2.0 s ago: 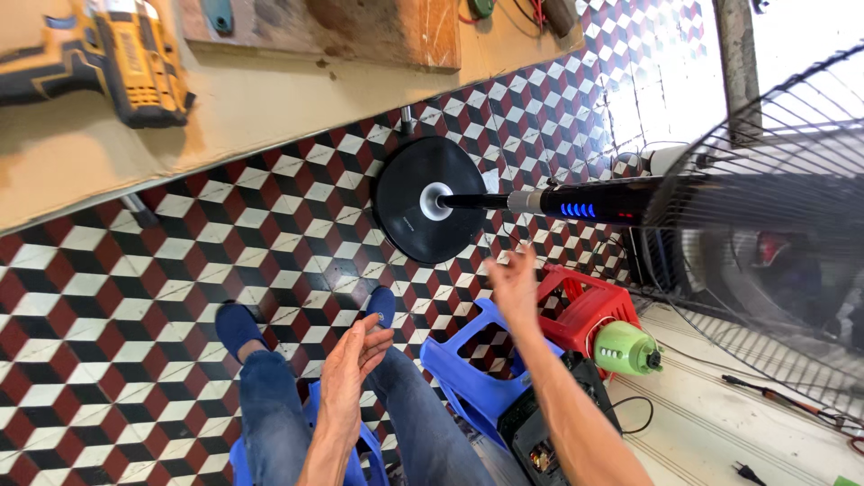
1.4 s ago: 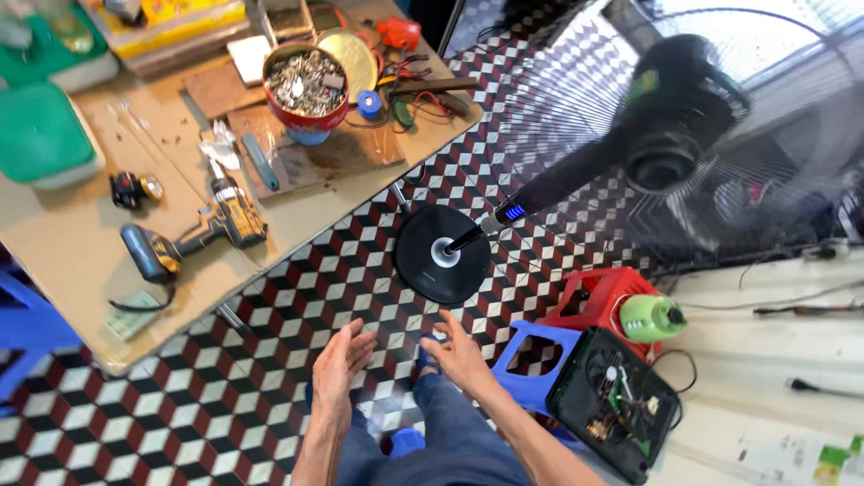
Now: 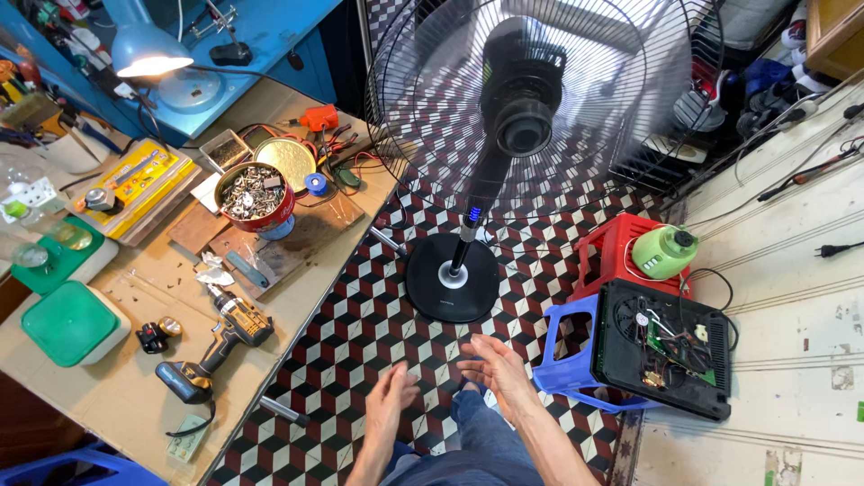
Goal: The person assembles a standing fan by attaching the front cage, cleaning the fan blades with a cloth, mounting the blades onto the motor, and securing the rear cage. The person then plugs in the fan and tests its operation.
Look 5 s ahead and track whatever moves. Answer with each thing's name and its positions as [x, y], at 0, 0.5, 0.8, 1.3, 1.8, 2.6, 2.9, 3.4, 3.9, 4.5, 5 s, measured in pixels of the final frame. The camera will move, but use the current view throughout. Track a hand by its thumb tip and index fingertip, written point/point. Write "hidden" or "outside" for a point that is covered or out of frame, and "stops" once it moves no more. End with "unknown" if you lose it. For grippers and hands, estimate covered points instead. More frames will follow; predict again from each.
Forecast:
left hand: [400, 367]/[406, 364] [402, 352]/[408, 349] [416, 350]/[423, 347] [438, 328]/[444, 329] [522, 329]/[528, 350] outside outside outside outside outside outside
right hand: [476, 340]/[472, 338] [479, 339]/[470, 339] [483, 335]/[472, 336] [496, 327]/[485, 331] [574, 371]/[560, 365] outside outside outside outside unknown

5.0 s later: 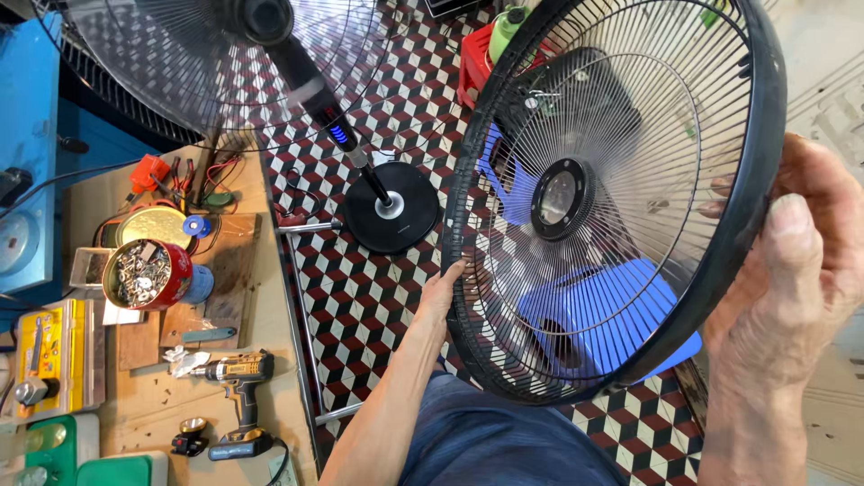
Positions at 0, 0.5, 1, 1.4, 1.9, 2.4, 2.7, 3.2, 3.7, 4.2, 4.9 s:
black wire front fan cage: [583, 198] [564, 196] [554, 199] [549, 207] [502, 227] [495, 210] [553, 193] [563, 199] [513, 201] [491, 186] [343, 63]
left hand: [460, 261]/[469, 269] [447, 268]/[454, 271] [445, 277]/[449, 280] [437, 279]/[438, 285] [381, 270]/[398, 268] [392, 243]/[366, 193] [494, 259]/[445, 160] [556, 235]/[513, 113] [367, 153]/[385, 145] [306, 187]/[345, 188] [197, 155]/[198, 158]
right hand: [777, 212]/[779, 158] [745, 194]/[732, 155] [717, 186]/[714, 146] [702, 183]/[693, 153] [672, 217]/[646, 213] [637, 265]/[610, 260] [624, 274]/[615, 270] [600, 288]/[584, 284] [684, 267]/[672, 268] [701, 59]/[627, 55] outside

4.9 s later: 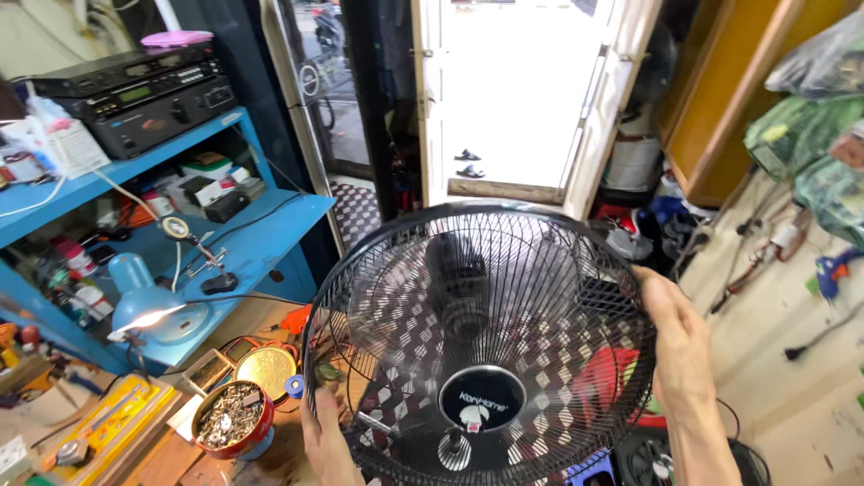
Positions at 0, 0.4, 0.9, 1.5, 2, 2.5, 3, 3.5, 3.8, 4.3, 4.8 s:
black wire front fan cage: [482, 371] [482, 349] [470, 343] [473, 326] [476, 325] [475, 328] [480, 344] [478, 343] stops
left hand: [322, 391]/[322, 381] [328, 363]/[330, 363] [311, 375]/[333, 370] [336, 399]/[359, 382] [340, 398]/[355, 383] [340, 404]/[356, 392] [340, 404]/[362, 386] [337, 399]/[353, 393] [336, 399]/[353, 392] [333, 407]/[355, 395] [335, 410]/[350, 393]
right hand: [659, 283]/[633, 274] [614, 263]/[613, 246] [593, 239]/[593, 217] [599, 264]/[602, 246] [596, 259]/[599, 242] [596, 259]/[599, 246] [597, 261]/[598, 249] [601, 262]/[600, 251] [600, 264]/[599, 252] [596, 265]/[595, 252] [594, 270]/[592, 253]

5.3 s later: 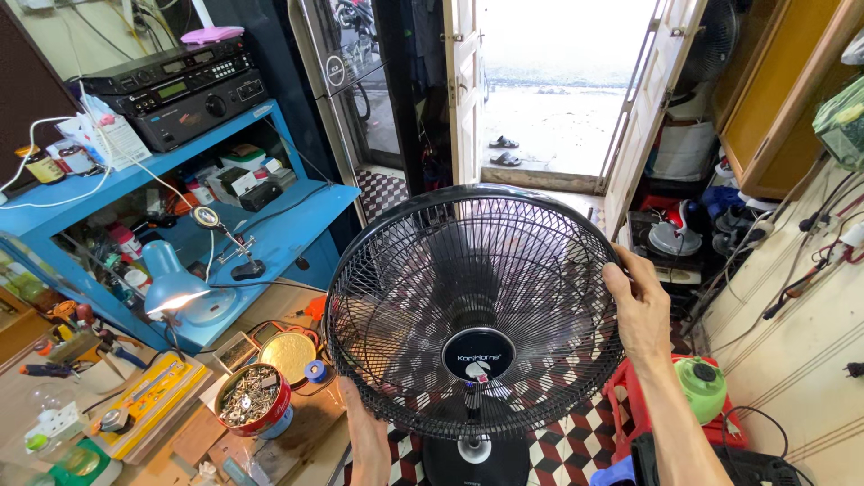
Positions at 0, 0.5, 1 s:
black wire front fan cage: [477, 332] [484, 322] [489, 309]
left hand: [342, 381]/[357, 370] [347, 376]/[355, 360] [343, 332]/[339, 319]

